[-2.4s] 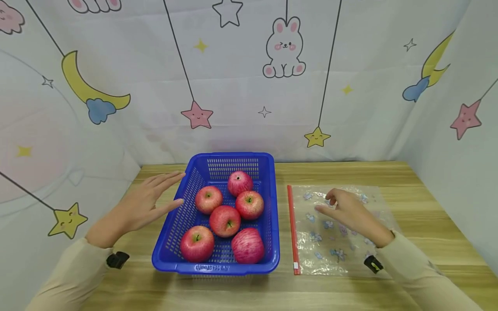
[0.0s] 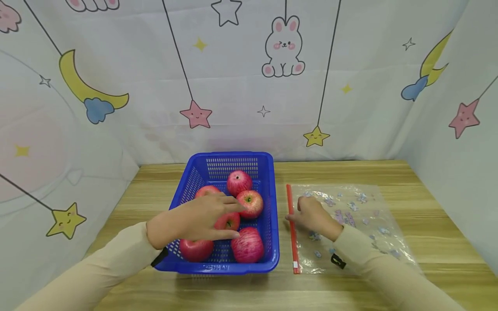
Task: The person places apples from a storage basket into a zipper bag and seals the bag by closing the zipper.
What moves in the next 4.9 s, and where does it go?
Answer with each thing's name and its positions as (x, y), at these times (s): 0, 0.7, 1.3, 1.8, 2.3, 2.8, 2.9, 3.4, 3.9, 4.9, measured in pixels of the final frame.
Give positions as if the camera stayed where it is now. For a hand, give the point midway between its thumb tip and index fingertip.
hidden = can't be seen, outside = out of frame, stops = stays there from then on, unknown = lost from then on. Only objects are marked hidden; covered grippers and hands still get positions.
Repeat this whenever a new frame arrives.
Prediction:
striped red apple: (247, 246) (247, 246) (247, 246) (247, 246) (248, 246) (248, 247) (248, 246) (247, 247) (245, 245) (241, 236)
left hand: (239, 222) (251, 233) (251, 236) (252, 238) (253, 240) (253, 242) (252, 243) (250, 247) (249, 245) (244, 233)
right hand: (288, 214) (288, 218) (287, 215) (288, 215) (290, 215) (291, 215) (291, 215) (290, 216) (291, 214) (297, 209)

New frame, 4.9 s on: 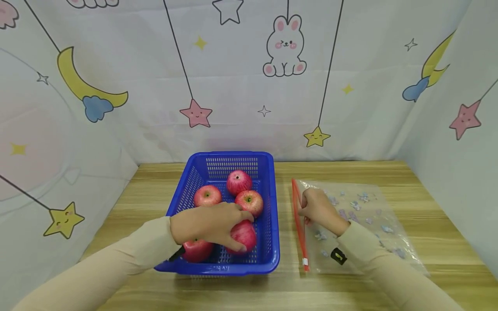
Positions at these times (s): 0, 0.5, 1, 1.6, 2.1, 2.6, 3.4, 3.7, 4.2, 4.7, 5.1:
clear zipper bag with red seal: (355, 220) (355, 219) (358, 217) (355, 215) (356, 215) (340, 228) (340, 226) (341, 226) (341, 225) stops
striped red apple: (241, 237) (242, 226) (247, 214) (255, 206) (263, 200) (274, 197) (280, 194) (283, 192) (285, 190) stops
left hand: (244, 234) (246, 221) (250, 211) (258, 203) (265, 197) (276, 195) (282, 191) (284, 190) (287, 188) stops
right hand: (297, 210) (299, 207) (300, 204) (300, 203) (300, 202) (299, 201) (298, 199) (297, 199) (298, 198) stops

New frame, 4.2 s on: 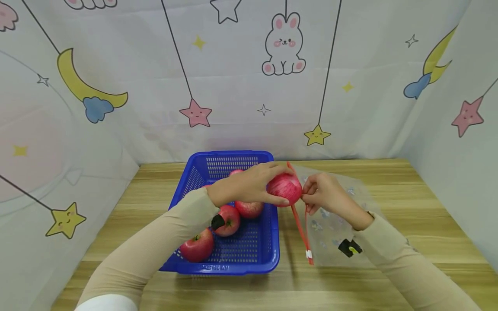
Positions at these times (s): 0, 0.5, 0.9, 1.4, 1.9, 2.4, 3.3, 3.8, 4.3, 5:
clear zipper bag with red seal: (341, 224) (341, 222) (339, 220) (337, 219) (337, 219) (337, 218) (332, 215) (335, 212) (337, 204) (338, 200)
striped red apple: (284, 189) (284, 189) (285, 187) (286, 185) (287, 185) (287, 185) (312, 210) (315, 206) (321, 200) (331, 201)
left hand: (286, 187) (286, 187) (287, 186) (287, 182) (286, 182) (285, 182) (277, 182) (271, 180) (259, 180) (249, 190)
right hand: (298, 197) (297, 194) (298, 193) (299, 191) (300, 191) (300, 190) (304, 184) (311, 178) (323, 168) (335, 160)

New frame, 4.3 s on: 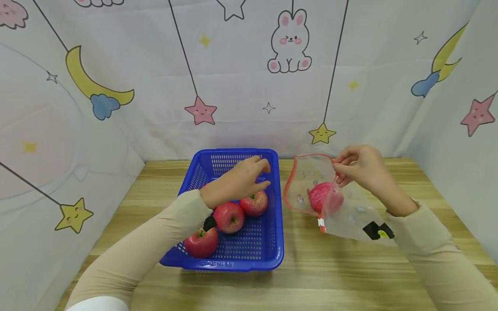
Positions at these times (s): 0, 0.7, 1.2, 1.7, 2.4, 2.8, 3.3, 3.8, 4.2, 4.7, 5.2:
clear zipper bag with red seal: (342, 203) (344, 198) (345, 194) (343, 191) (343, 189) (340, 192) stops
striped red apple: (326, 199) (337, 200) (340, 200) (342, 198) (345, 198) stops
left hand: (264, 178) (253, 188) (255, 193) (254, 198) (256, 202) (256, 200) (256, 201) (256, 201) (256, 201) (257, 197) (255, 195)
right hand: (328, 166) (341, 159) (347, 156) (349, 151) (350, 150) (342, 154) (336, 158) stops

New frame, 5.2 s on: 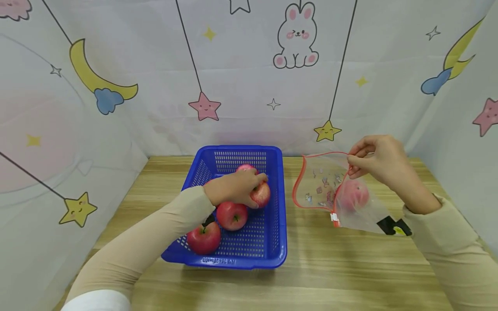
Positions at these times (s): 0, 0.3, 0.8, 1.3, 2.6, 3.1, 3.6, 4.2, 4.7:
red-yellow apple: (258, 194) (257, 193) (255, 190) (253, 187) (268, 178) (280, 179) (291, 182) (304, 188) (307, 198)
left hand: (258, 193) (258, 192) (257, 189) (254, 186) (269, 178) (280, 179) (292, 181) (304, 188) (307, 185)
right hand: (341, 159) (341, 159) (339, 162) (335, 160) (331, 161) (329, 161) stops

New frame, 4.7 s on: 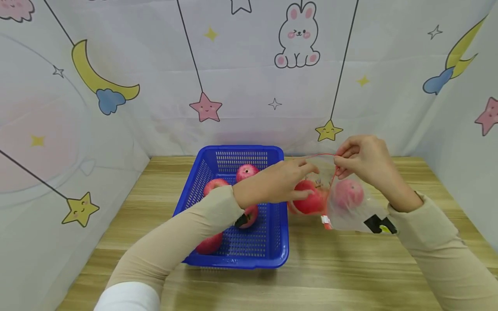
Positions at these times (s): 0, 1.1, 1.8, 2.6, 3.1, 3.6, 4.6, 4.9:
clear zipper bag with red seal: (338, 194) (337, 194) (337, 193) (335, 199) (334, 200) stops
red-yellow apple: (308, 198) (329, 200) (329, 200) (320, 204) (317, 205) stops
left hand: (309, 184) (280, 178) (253, 198) (247, 208) stops
right hand: (329, 160) (332, 154) (335, 152) (323, 166) (320, 167) (320, 170) stops

